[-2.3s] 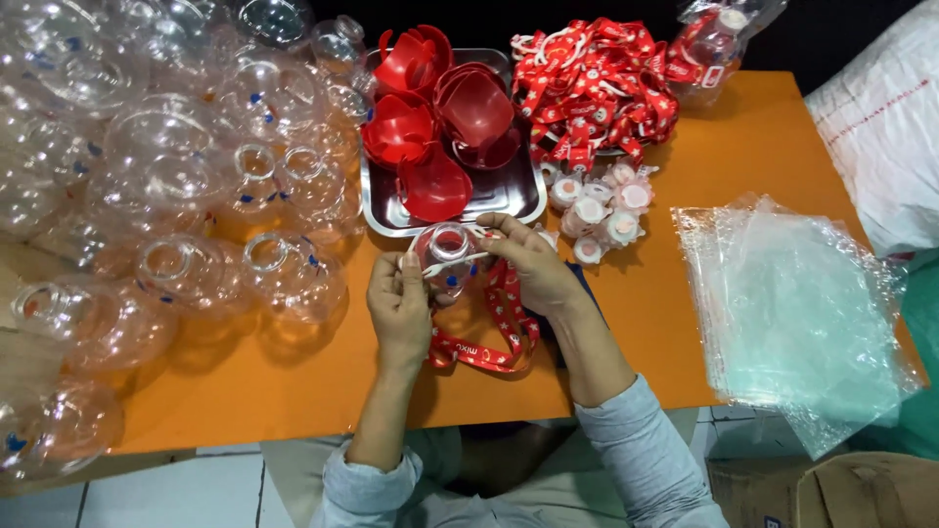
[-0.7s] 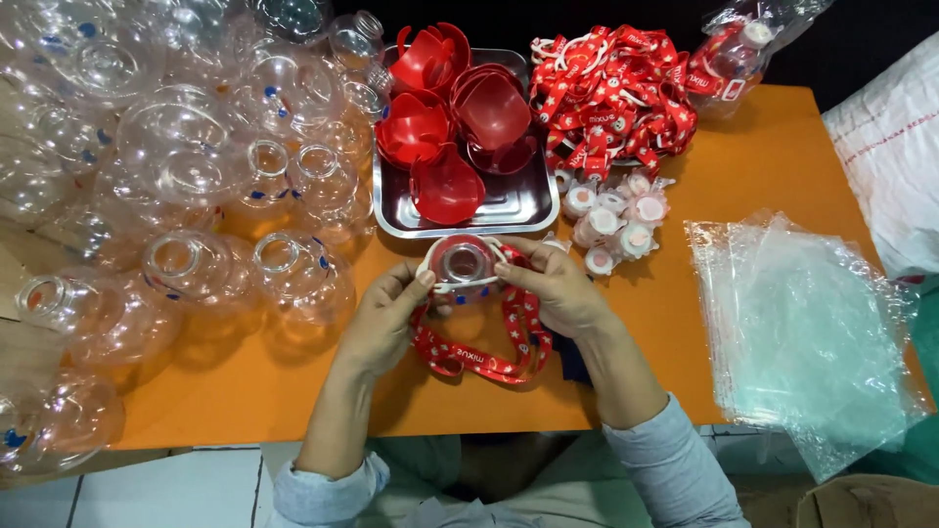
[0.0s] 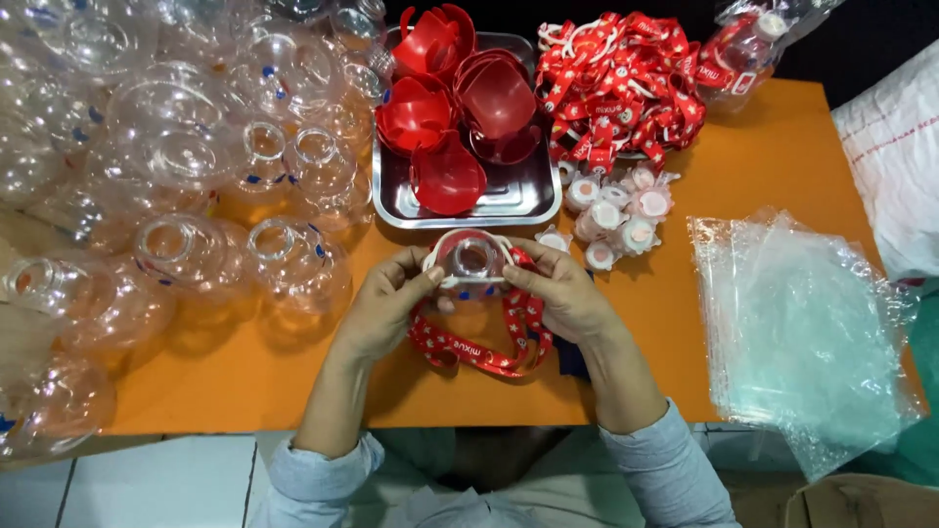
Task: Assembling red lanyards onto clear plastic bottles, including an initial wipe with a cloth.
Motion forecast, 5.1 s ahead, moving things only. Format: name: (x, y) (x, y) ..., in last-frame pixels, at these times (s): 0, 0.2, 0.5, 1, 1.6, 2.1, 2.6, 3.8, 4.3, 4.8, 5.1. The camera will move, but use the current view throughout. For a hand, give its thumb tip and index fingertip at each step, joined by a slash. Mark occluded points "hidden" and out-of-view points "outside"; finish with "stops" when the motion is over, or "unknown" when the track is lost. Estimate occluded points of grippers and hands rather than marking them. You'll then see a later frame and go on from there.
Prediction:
left hand: (443, 265)/(442, 270) (447, 282)/(437, 276) (445, 304)/(435, 292) (444, 299)/(438, 289) (437, 291)/(432, 274) (434, 285)/(433, 274) (430, 267)/(429, 269) (423, 275)/(423, 279) (420, 256)/(421, 263) (431, 288)/(424, 263) (412, 290)/(414, 268)
right hand: (502, 269)/(491, 240) (495, 274)/(484, 234) (492, 293)/(478, 240) (494, 295)/(480, 244) (489, 285)/(480, 228) (497, 270)/(489, 251) (496, 265)/(500, 258) (438, 285)/(459, 223) (447, 277)/(446, 229) (483, 303)/(483, 228) (466, 309)/(476, 237)

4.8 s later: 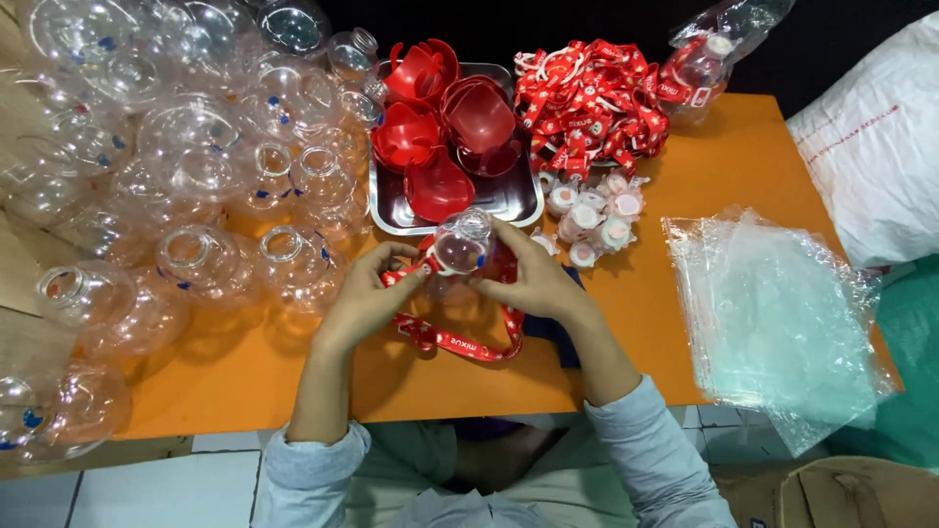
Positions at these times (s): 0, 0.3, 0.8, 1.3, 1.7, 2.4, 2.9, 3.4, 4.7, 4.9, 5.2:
clear plastic bottle with blue marks: (461, 249) (449, 259) (445, 256) (446, 260) (442, 256) (445, 254) (494, 228) (477, 234) (464, 263) stops
red printed lanyard: (464, 346) (463, 344) (462, 344) (469, 347) (467, 345) (470, 349) (403, 314) (441, 381) (456, 383) (459, 374) (447, 347)
left hand: (427, 276)/(421, 255) (410, 281)/(411, 261) (400, 271)/(408, 258) (455, 310)/(426, 239) (443, 299)/(426, 232) (443, 303)/(410, 237) (305, 356)/(324, 327) (412, 486)/(413, 478) (445, 441)/(456, 431) (432, 429)/(445, 421) (406, 399)/(405, 396)
right hand: (475, 288)/(473, 220) (460, 293)/(467, 229) (498, 263)/(493, 253) (476, 283)/(475, 240) (491, 269)/(487, 264) (441, 299)/(470, 201) (486, 242)/(500, 184) (461, 249)/(475, 188) (511, 278)/(514, 270) (518, 268)/(517, 261) (519, 248)/(526, 223)

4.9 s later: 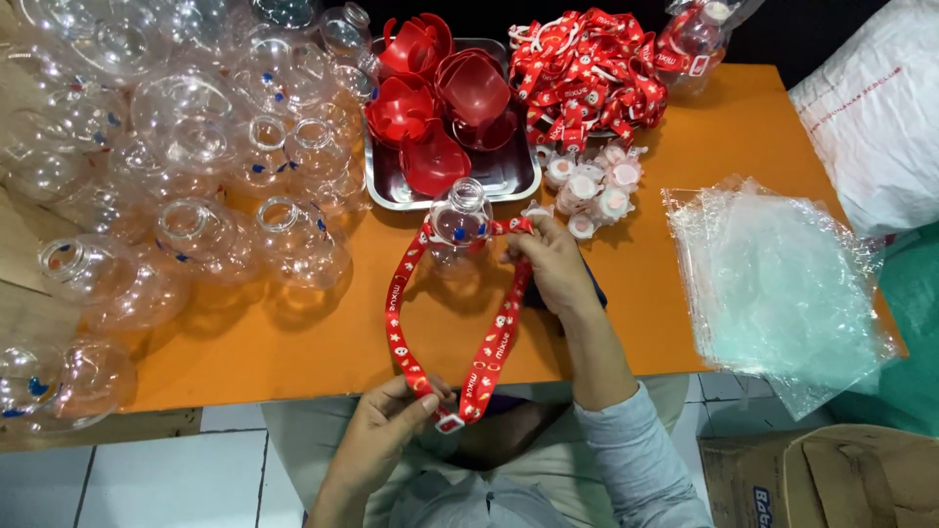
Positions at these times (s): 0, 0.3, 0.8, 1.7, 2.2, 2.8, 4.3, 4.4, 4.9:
red printed lanyard: (458, 345) (445, 319) (434, 315) (448, 314) (472, 289) (472, 229) (469, 278) stops
left hand: (433, 398)/(445, 390) (406, 370)/(405, 368) (370, 340)/(374, 344) (458, 371)/(445, 306) (443, 312)/(437, 276) (410, 185)/(411, 171) (462, 322)/(455, 290) (455, 321)/(453, 289) (453, 324)/(454, 304)
right hand: (513, 239)/(512, 232) (513, 218)/(520, 194) (461, 346)/(457, 295) (474, 347)/(465, 337) (524, 297)/(509, 272) (504, 196)/(502, 202) (479, 299)/(477, 285) (484, 298)/(479, 287) (479, 303)/(477, 296)

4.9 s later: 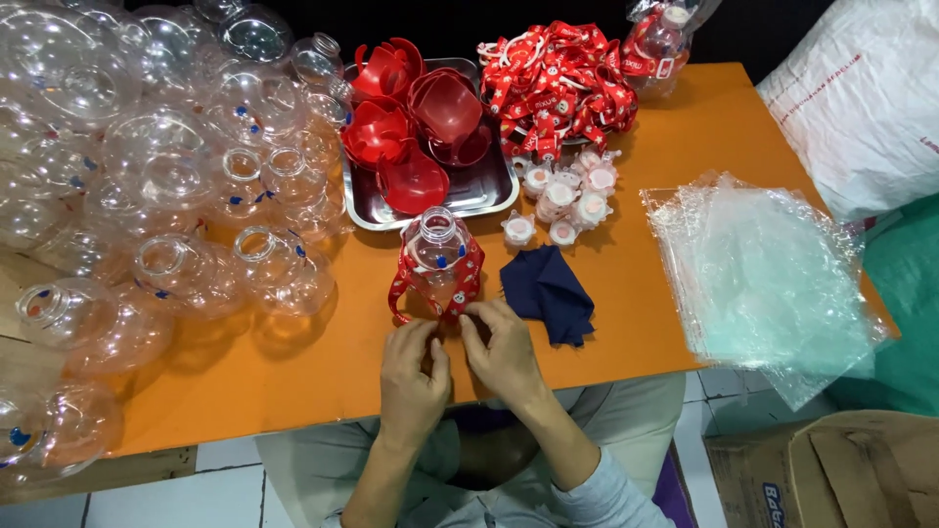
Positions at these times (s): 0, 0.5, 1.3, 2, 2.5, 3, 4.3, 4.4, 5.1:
white bottle cap: (518, 230) (518, 230) (513, 229) (519, 218) (457, 207) (422, 226) stops
left hand: (438, 342)/(437, 323) (444, 338)/(446, 324) (467, 274)/(405, 204) (458, 273)/(410, 211) stops
right hand: (463, 319)/(461, 313) (461, 319)/(460, 321) (505, 243)/(518, 233) (510, 231)/(521, 209) (452, 230)/(450, 187) (421, 241)/(409, 210) (431, 243)/(414, 211) (427, 246)/(419, 210) (420, 243)/(423, 212)

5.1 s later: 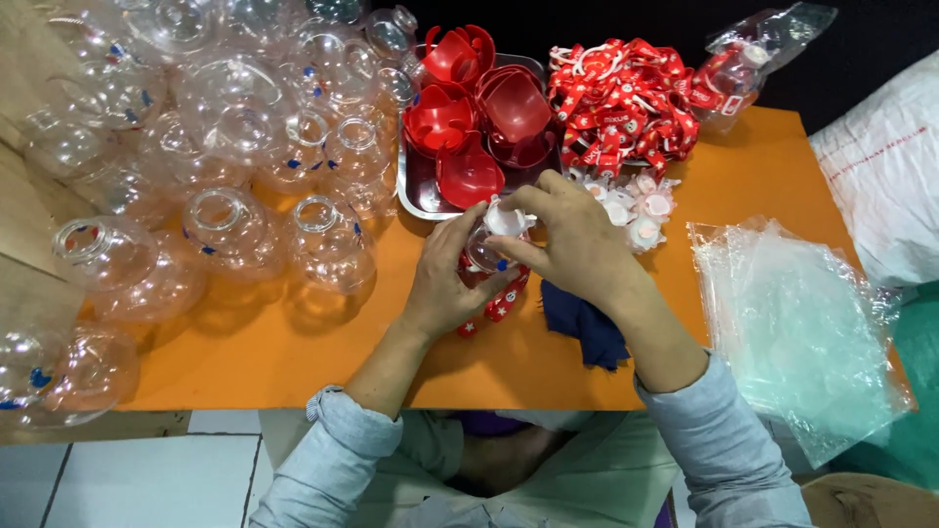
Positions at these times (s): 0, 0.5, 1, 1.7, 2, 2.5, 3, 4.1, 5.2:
white bottle cap: (505, 220) (502, 220) (502, 221) (567, 239) stops
white bottle cap: hidden hidden hidden hidden hidden (609, 252) (613, 251) (513, 219) (512, 226)
right hand: (494, 240)/(501, 209) (502, 241)/(493, 209) (507, 242)/(484, 202) (563, 247)/(566, 223) (557, 250)/(572, 215) (604, 228)/(613, 188) (614, 261)/(616, 246) (524, 231)/(522, 225) (509, 239)/(494, 207)

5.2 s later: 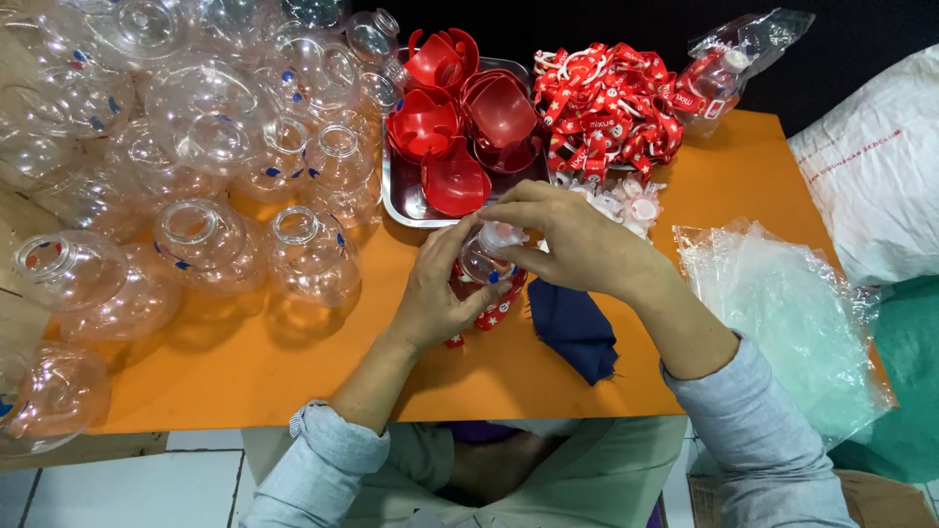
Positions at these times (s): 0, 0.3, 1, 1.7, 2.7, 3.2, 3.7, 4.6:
red printed lanyard: (493, 311) (492, 311) (497, 312) (502, 313) (502, 313) (518, 320) (507, 311) (502, 298)
white bottle cap: (500, 233) (501, 233) (494, 239) (506, 221) (507, 205) (526, 209) (506, 209) (480, 216)
left hand: (508, 288)/(481, 213) (509, 289)/(480, 213) (507, 289)/(486, 223) (508, 303)/(459, 228) (494, 304)/(442, 242) (506, 315)/(479, 267) (484, 315)/(487, 263) (506, 270)/(484, 218)
right hand: (497, 248)/(481, 215) (491, 249)/(478, 215) (460, 247)/(455, 208) (488, 264)/(501, 234) (474, 266)/(506, 250) (504, 238)/(518, 261) (487, 261)/(511, 257) (475, 279)/(481, 246)

